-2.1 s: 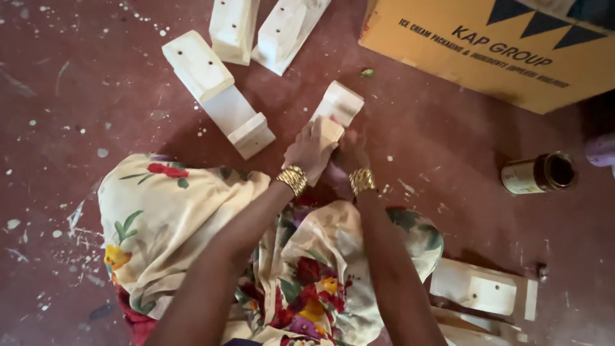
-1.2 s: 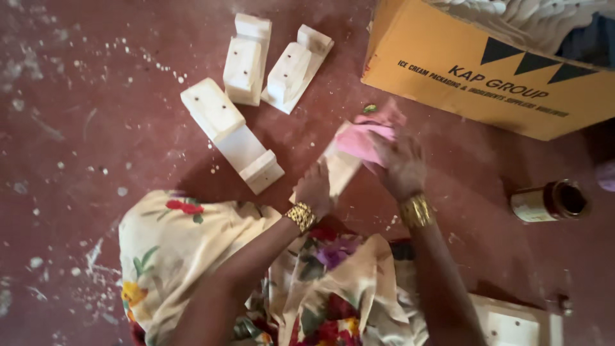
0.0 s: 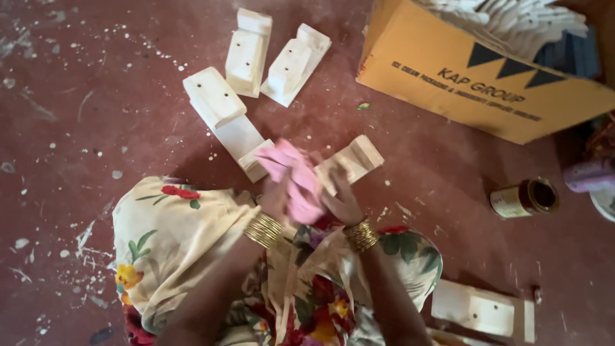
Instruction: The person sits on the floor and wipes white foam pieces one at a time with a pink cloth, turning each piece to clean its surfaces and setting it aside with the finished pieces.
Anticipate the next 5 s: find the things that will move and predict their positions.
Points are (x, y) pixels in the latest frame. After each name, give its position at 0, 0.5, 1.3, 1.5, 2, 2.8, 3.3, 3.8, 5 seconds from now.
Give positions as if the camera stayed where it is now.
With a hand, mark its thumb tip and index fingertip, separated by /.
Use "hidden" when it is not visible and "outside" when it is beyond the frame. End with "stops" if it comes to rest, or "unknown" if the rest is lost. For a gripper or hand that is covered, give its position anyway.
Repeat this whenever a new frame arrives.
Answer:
pink cloth: (296, 178) (305, 153) (314, 196) (313, 209) (346, 146) (302, 184) (377, 164) (352, 153) (397, 160)
white foam piece with two holes: (346, 164) (330, 155) (326, 148) (324, 146) (329, 149) (328, 147) (327, 145) (334, 184) (368, 157)
left hand: (295, 167)/(295, 165) (311, 154)/(304, 147) (313, 208)/(307, 186) (313, 220)/(310, 208) (351, 153)/(351, 132) (310, 181)/(318, 172) (350, 177)/(323, 139) (324, 209)/(318, 175) (368, 177)/(363, 148)
right hand: (328, 178)/(331, 157) (321, 175)/(341, 148) (335, 145)/(337, 137) (334, 144)/(338, 129) (369, 154)/(349, 144) (321, 173)/(326, 153) (382, 148)/(397, 131) (357, 156)/(365, 139) (402, 151)/(412, 144)

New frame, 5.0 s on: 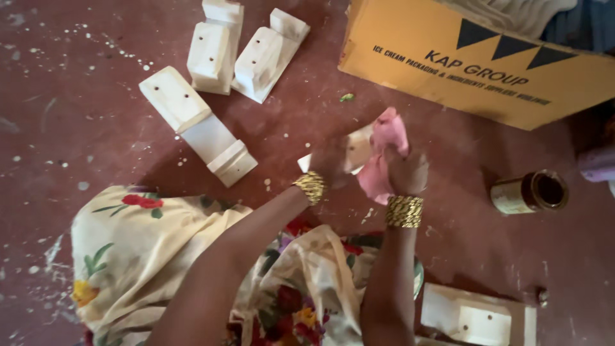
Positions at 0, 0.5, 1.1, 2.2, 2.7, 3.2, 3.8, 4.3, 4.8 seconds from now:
pink cloth: (383, 154) (365, 153) (348, 169) (358, 152) (320, 163) (298, 144) (325, 181) (321, 123) (308, 132)
white foam piece with two holes: (354, 152) (390, 160) (384, 159) stops
white foam piece with two holes: (270, 56) (270, 56) (273, 57) (286, 162) (283, 163) (282, 168) (287, 163) (288, 162) (286, 168)
left hand: (355, 173)/(349, 142) (352, 162)/(356, 146) (275, 83)/(238, 50) (265, 191)/(249, 158) (292, 187)/(272, 149) (288, 188)/(274, 155) (290, 185)/(274, 149) (293, 184)/(275, 151) (288, 186)/(272, 152)
right hand: (388, 144)/(400, 135) (365, 147)/(377, 131) (350, 158)/(359, 147) (359, 146)/(369, 132) (318, 152)/(331, 138) (300, 175)/(294, 147) (308, 179)/(310, 158) (316, 136)/(326, 116) (314, 143)/(326, 127)

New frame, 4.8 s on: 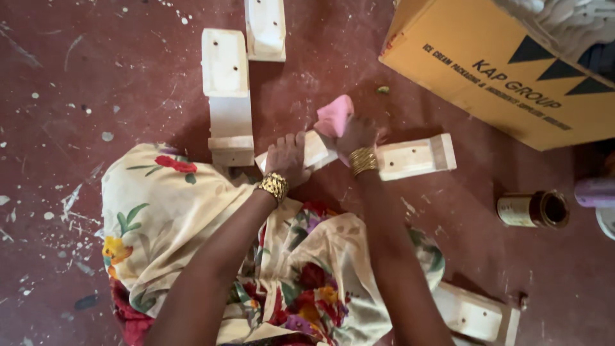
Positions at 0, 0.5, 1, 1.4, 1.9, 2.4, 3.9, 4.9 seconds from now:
pink cloth: (335, 117) (352, 151) (309, 99) (299, 142) (252, 139) (308, 116) (344, 134) (324, 198)
white foam piece with two holes: (312, 151) (310, 146) (310, 147) (322, 140) (313, 140) (322, 139) (322, 137) (325, 126)
left hand: (309, 168)/(299, 132) (326, 157)/(315, 121) (309, 125)/(300, 102) (305, 168)/(301, 143) (253, 136)/(248, 132) (308, 137)/(296, 123) (327, 164)/(330, 126) (331, 155)/(314, 113)
right hand: (339, 130)/(354, 116) (337, 153)/(345, 137) (322, 143)/(327, 125) (314, 143)/(315, 131) (263, 163)/(282, 136) (323, 187)/(329, 137) (337, 138)/(350, 115) (316, 207)/(317, 189)

